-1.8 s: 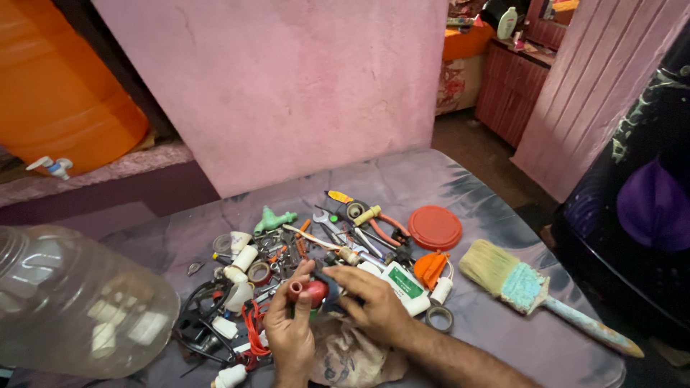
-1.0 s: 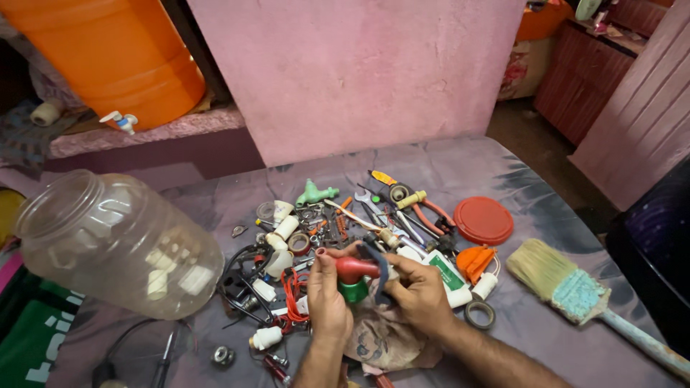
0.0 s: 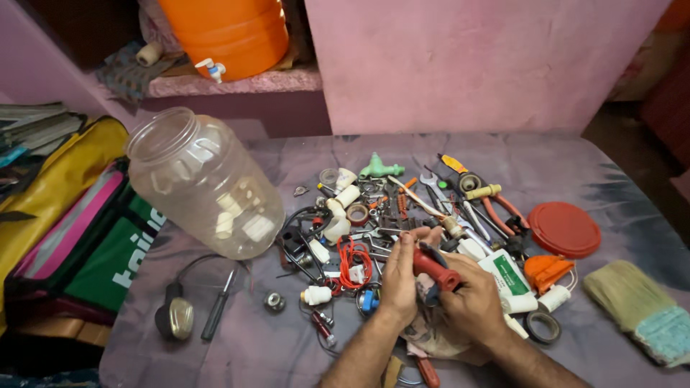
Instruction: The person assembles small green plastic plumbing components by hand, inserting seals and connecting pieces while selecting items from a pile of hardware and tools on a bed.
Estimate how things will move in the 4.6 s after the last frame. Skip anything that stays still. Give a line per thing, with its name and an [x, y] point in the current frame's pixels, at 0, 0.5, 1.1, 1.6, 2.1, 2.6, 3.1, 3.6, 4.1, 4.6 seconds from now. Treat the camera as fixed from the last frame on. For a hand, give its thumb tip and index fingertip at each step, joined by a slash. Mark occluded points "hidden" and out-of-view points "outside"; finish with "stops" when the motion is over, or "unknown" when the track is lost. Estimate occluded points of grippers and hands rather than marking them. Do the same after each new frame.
red plastic tap with green knob: [431, 267] [428, 260] [388, 249] [392, 250] [389, 244] [387, 243] [387, 243] [387, 242] [387, 244] [373, 244]
patterned rag with blue trim: [433, 329] [438, 325] [431, 325] [430, 322] [440, 315] stops
large silver open-end wrench: [439, 192] [439, 192] [439, 192] [439, 192] [439, 192] [438, 195] [434, 194] [430, 205] [431, 208] [437, 209]
left hand: [401, 238]/[427, 233] [400, 236]/[422, 233] [355, 229]/[380, 231] [363, 227]/[387, 230] [356, 225]/[380, 229] [357, 225]/[379, 228] [357, 225]/[380, 230] [357, 225]/[378, 227] [354, 224]/[377, 226] [347, 225]/[368, 227]
right hand: [440, 283]/[433, 259] [447, 283]/[435, 265] [440, 279]/[428, 260] [437, 268]/[429, 254] [456, 212]/[453, 205] [462, 220]/[464, 213] [452, 211]/[454, 204] [447, 217]/[452, 207] [444, 213]/[447, 210] [430, 220]/[433, 212]

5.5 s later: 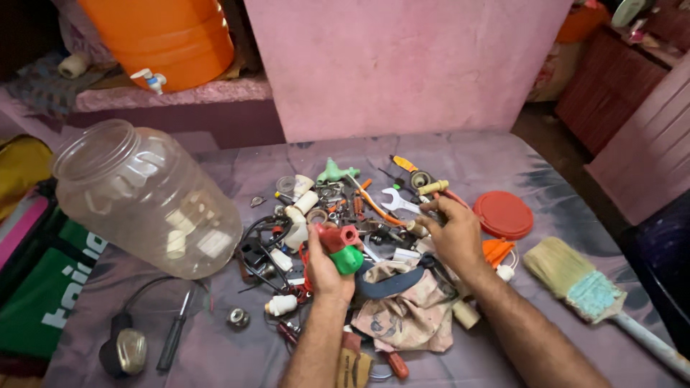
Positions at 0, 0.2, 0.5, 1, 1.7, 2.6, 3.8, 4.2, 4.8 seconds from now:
red plastic tap with green knob: [339, 244] [347, 238] [352, 234] [348, 224] [350, 228] [346, 227] [364, 235] [378, 238] [405, 246]
large silver open-end wrench: [408, 205] [412, 211] [415, 214] [437, 222] stops
left hand: [309, 228]/[331, 228] [320, 229]/[340, 223] [334, 230]/[344, 218] [335, 226]/[340, 216] [337, 227]/[339, 216] [329, 222]/[344, 221] [359, 238]/[372, 227] [369, 241]/[375, 225] [402, 256]/[392, 222]
right hand: [419, 219]/[424, 206] [427, 222]/[426, 208] [431, 222]/[427, 210] [416, 225]/[412, 206] [392, 332]/[389, 309] [407, 249]/[411, 243] [389, 261]/[380, 247] [390, 257]/[387, 267] [412, 257]/[400, 236]

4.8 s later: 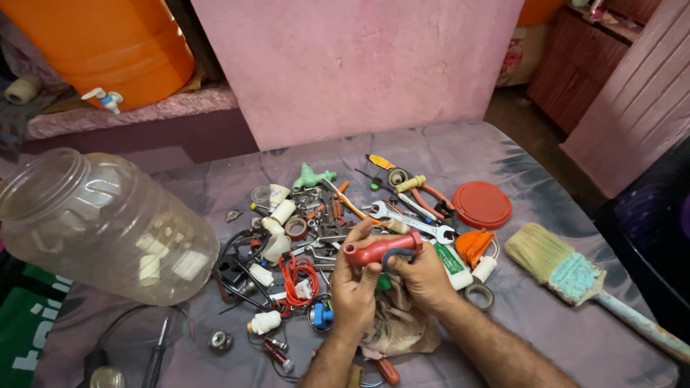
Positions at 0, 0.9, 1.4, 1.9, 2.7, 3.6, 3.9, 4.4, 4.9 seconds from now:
red plastic tap with green knob: [379, 251] [376, 252] [373, 249] [376, 249] [384, 227] [370, 241] [371, 242] [369, 241] [345, 236]
patterned rag with blue trim: [397, 318] [399, 318] [401, 316] [407, 313] [408, 305] [400, 308] [400, 309] [400, 303] [379, 331]
left hand: [376, 263]/[365, 228] [372, 258]/[372, 235] [364, 253]/[369, 231] [373, 256]/[374, 232] [371, 271]/[385, 234] [369, 260]/[361, 242] [367, 259]/[365, 242] [354, 251]/[359, 242] [342, 246]/[348, 241]
right hand: [389, 261]/[376, 240] [384, 267]/[374, 251] [385, 263]/[376, 252] [393, 247]/[381, 247] [398, 233]/[387, 214] [392, 256]/[382, 233] [397, 239]/[387, 232] [397, 229]/[397, 217] [356, 273]/[361, 224]

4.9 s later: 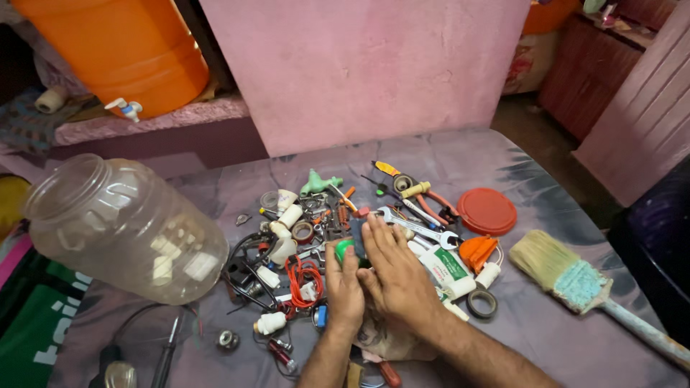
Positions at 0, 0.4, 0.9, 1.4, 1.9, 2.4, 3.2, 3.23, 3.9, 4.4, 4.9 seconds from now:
red plastic tap with green knob: [351, 239] [351, 239] [341, 233] [348, 245] [383, 249] [179, 200] [103, 178] [115, 190] [170, 269] stops
patterned rag with blue trim: [383, 332] [382, 330] [374, 326] [389, 317] [399, 319] [374, 328] [376, 332] [376, 332] [378, 330] stops
light green plastic tap: [318, 183] [318, 183] [318, 183] [318, 183] [318, 183] [318, 183] [318, 183] [318, 183] [318, 183] [323, 180] [331, 158]
left hand: [349, 249]/[354, 244] [346, 249]/[351, 242] [319, 244]/[331, 239] [327, 247]/[331, 237] [352, 252]/[355, 240] [180, 230]/[134, 224] [73, 172]/[62, 183] [71, 171]/[62, 183] [241, 187]/[218, 168] [322, 191]/[325, 175] [328, 175]/[328, 153]
right hand: [361, 275]/[366, 227] [367, 271]/[368, 231] [378, 284]/[354, 252] [388, 252]/[391, 229] [391, 260]/[381, 253] [362, 286]/[355, 276] [357, 296]/[350, 285] [357, 295]/[350, 285] [356, 293]/[350, 283] [360, 292]/[351, 285] [362, 286]/[354, 277]

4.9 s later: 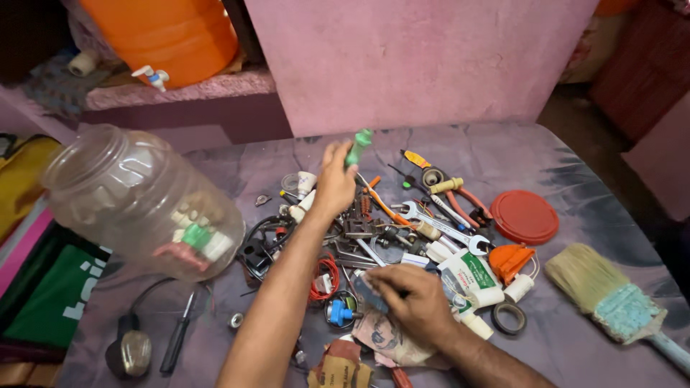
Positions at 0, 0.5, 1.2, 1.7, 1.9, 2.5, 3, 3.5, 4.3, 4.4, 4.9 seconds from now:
patterned rag with blue trim: [390, 334] [403, 318] [399, 332] [399, 330] [400, 333] [400, 333] [400, 330] [400, 329] [403, 338] stops
light green plastic tap: [357, 148] [378, 238] [369, 249] [375, 253] [372, 251] [375, 257] [378, 256] [378, 255] [384, 262] stops
left hand: [352, 166]/[354, 142] [365, 231]/[382, 227] [379, 260]/[375, 237] [383, 269]/[378, 241] [381, 266]/[374, 241] [387, 273]/[378, 250] [388, 273]/[375, 248] [385, 271]/[379, 246] [392, 278]/[386, 255] stops
right hand: [376, 289]/[368, 278] [436, 240]/[434, 227] [399, 262]/[398, 248] [404, 257]/[400, 239] [391, 268]/[390, 255] [391, 264]/[392, 234] [392, 264]/[394, 237] [414, 253]/[402, 236] [402, 268]/[406, 245] stops

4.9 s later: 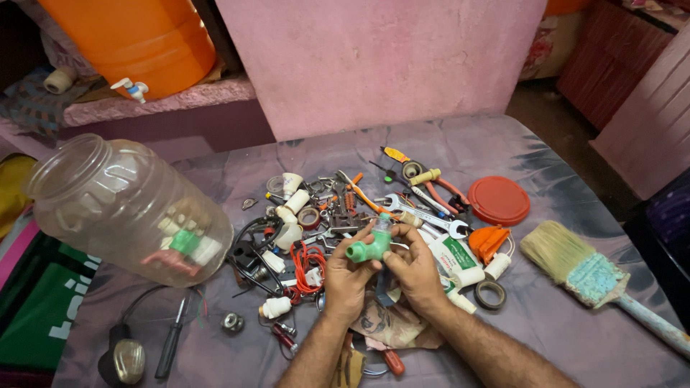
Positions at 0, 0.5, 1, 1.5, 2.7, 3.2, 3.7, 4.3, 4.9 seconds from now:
light green plastic tap: [370, 247] [372, 248] [372, 248] [357, 237] stops
left hand: [378, 262]/[370, 240] [381, 263]/[374, 242] [381, 264]/[374, 242] [359, 251]/[354, 230] [372, 253]/[356, 226] [367, 250]/[355, 227] [364, 250]/[354, 234] [362, 248]/[355, 235] [368, 251]/[356, 230]
right hand: [386, 254]/[390, 234] [386, 255]/[388, 232] [390, 256]/[390, 232] [403, 253]/[391, 238] [380, 249]/[379, 249] [387, 248]/[386, 242] [377, 255]/[376, 242] [374, 255]/[372, 246] [378, 243]/[378, 240]

